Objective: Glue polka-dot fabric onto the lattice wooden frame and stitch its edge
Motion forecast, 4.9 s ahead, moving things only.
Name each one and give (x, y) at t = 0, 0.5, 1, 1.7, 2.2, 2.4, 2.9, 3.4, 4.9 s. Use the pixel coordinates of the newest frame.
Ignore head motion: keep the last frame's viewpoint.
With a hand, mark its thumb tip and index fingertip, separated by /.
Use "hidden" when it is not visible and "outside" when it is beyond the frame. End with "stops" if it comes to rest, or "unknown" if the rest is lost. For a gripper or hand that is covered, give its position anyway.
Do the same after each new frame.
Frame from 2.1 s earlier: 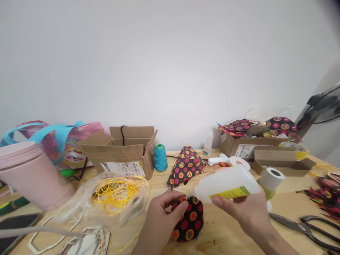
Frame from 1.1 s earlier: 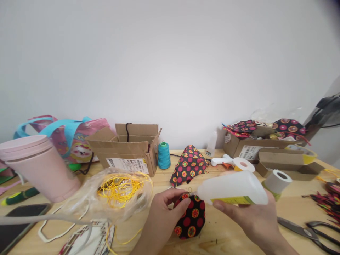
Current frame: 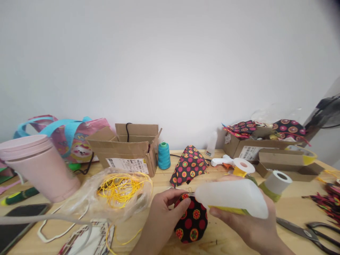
white glue bottle with yellow label: (231, 198) (230, 205) (232, 198) (234, 203) (240, 197) (235, 197) (236, 201) (238, 197) (219, 165)
octagonal wooden lattice frame with polka-dot fabric: (191, 219) (190, 218) (190, 218) (190, 217) (189, 213) (188, 213) (188, 213) (187, 211) (177, 209)
left hand: (189, 198)/(192, 195) (189, 197)/(192, 196) (189, 197)/(192, 194) (189, 196)/(192, 193) (187, 195)/(188, 192) (187, 195)/(188, 191) (187, 195)/(188, 191) (186, 195)/(188, 191) (177, 183)/(178, 186)
right hand: (211, 207)/(217, 187) (208, 214)/(216, 193) (213, 205)/(217, 187) (212, 207)/(222, 187) (217, 202)/(225, 185) (214, 203)/(220, 186) (212, 207)/(221, 186) (215, 203)/(223, 184) (249, 162)/(227, 159)

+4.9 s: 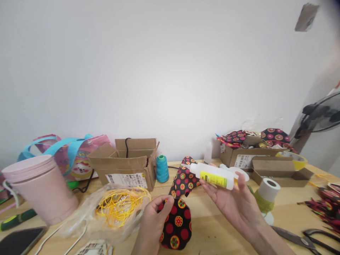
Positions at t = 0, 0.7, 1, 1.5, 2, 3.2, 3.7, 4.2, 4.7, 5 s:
white glue bottle with yellow label: (212, 176) (217, 185) (216, 186) (223, 182) stops
octagonal wooden lattice frame with polka-dot fabric: (176, 224) (172, 218) (173, 217) (183, 221) (192, 228) (191, 230) (190, 229) (186, 228) (186, 226) (189, 218)
left hand: (175, 196)/(176, 199) (173, 198)/(174, 201) (169, 195)/(173, 198) (178, 201)/(184, 203) (194, 218)/(195, 223) (193, 218)/(193, 224) (192, 215)/(193, 219) (183, 202)/(190, 208) (180, 199)/(186, 203) (169, 191)/(182, 196)
right hand: (237, 172)/(219, 170) (208, 186)/(211, 170) (212, 180)/(219, 166) (190, 206)/(190, 214) (191, 211)/(190, 212) (189, 211)/(189, 215) (195, 196)/(192, 218) (188, 205)/(187, 215) (191, 203)/(191, 220) (193, 205)/(187, 204)

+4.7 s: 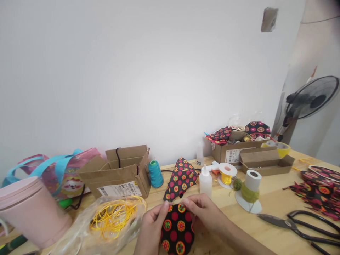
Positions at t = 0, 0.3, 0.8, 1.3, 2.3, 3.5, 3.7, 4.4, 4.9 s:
octagonal wooden lattice frame with polka-dot fabric: (177, 228) (180, 219) (179, 215) (182, 224) (175, 215) stops
left hand: (171, 202)/(178, 205) (160, 196)/(173, 198) (172, 209)/(170, 203) (183, 216)/(183, 207) (180, 218)/(183, 206) stops
right hand: (180, 205)/(182, 221) (182, 206)/(179, 206) (181, 210)/(178, 198) (185, 204)/(179, 202) (188, 200)/(186, 207) (187, 200)/(187, 208) (187, 201)/(186, 209) (187, 200)/(186, 203) (186, 204)/(191, 209)

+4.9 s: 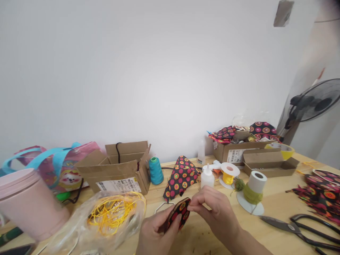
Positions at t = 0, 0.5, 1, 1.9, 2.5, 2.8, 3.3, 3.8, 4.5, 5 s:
octagonal wooden lattice frame with polka-dot fabric: (176, 215) (173, 213) (173, 206) (176, 210) (177, 208) (177, 211) (177, 210) (179, 214) (179, 220) (185, 208)
left hand: (181, 217)/(184, 205) (174, 215)/(181, 205) (171, 216)/(180, 206) (176, 218)/(183, 206) (176, 219)/(184, 208) (178, 218)/(185, 207) (178, 218)/(185, 206) (179, 218)/(187, 205) (179, 211)/(177, 200) (169, 204)/(164, 199)
right hand: (188, 203)/(193, 209) (182, 204)/(184, 219) (184, 205)/(188, 218) (190, 207)/(188, 214) (193, 210)/(193, 215) (192, 209)/(189, 213) (190, 208)/(188, 213) (194, 210)/(192, 214) (193, 195)/(196, 207) (185, 211)/(174, 200)

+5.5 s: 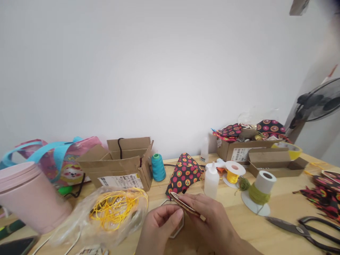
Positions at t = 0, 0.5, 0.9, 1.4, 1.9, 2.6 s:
octagonal wooden lattice frame with polka-dot fabric: (186, 205) (185, 205) (184, 206) (184, 214) (183, 212) (183, 222)
left hand: (184, 209)/(185, 212) (181, 209)/(183, 217) (180, 208)/(178, 215) (179, 209)/(179, 213) (179, 207)/(179, 211) (179, 207)/(174, 194)
right hand: (190, 210)/(176, 198) (188, 210)/(176, 200) (188, 215)/(175, 201) (184, 218)/(170, 208) (183, 217)/(173, 218) (184, 217)/(179, 224)

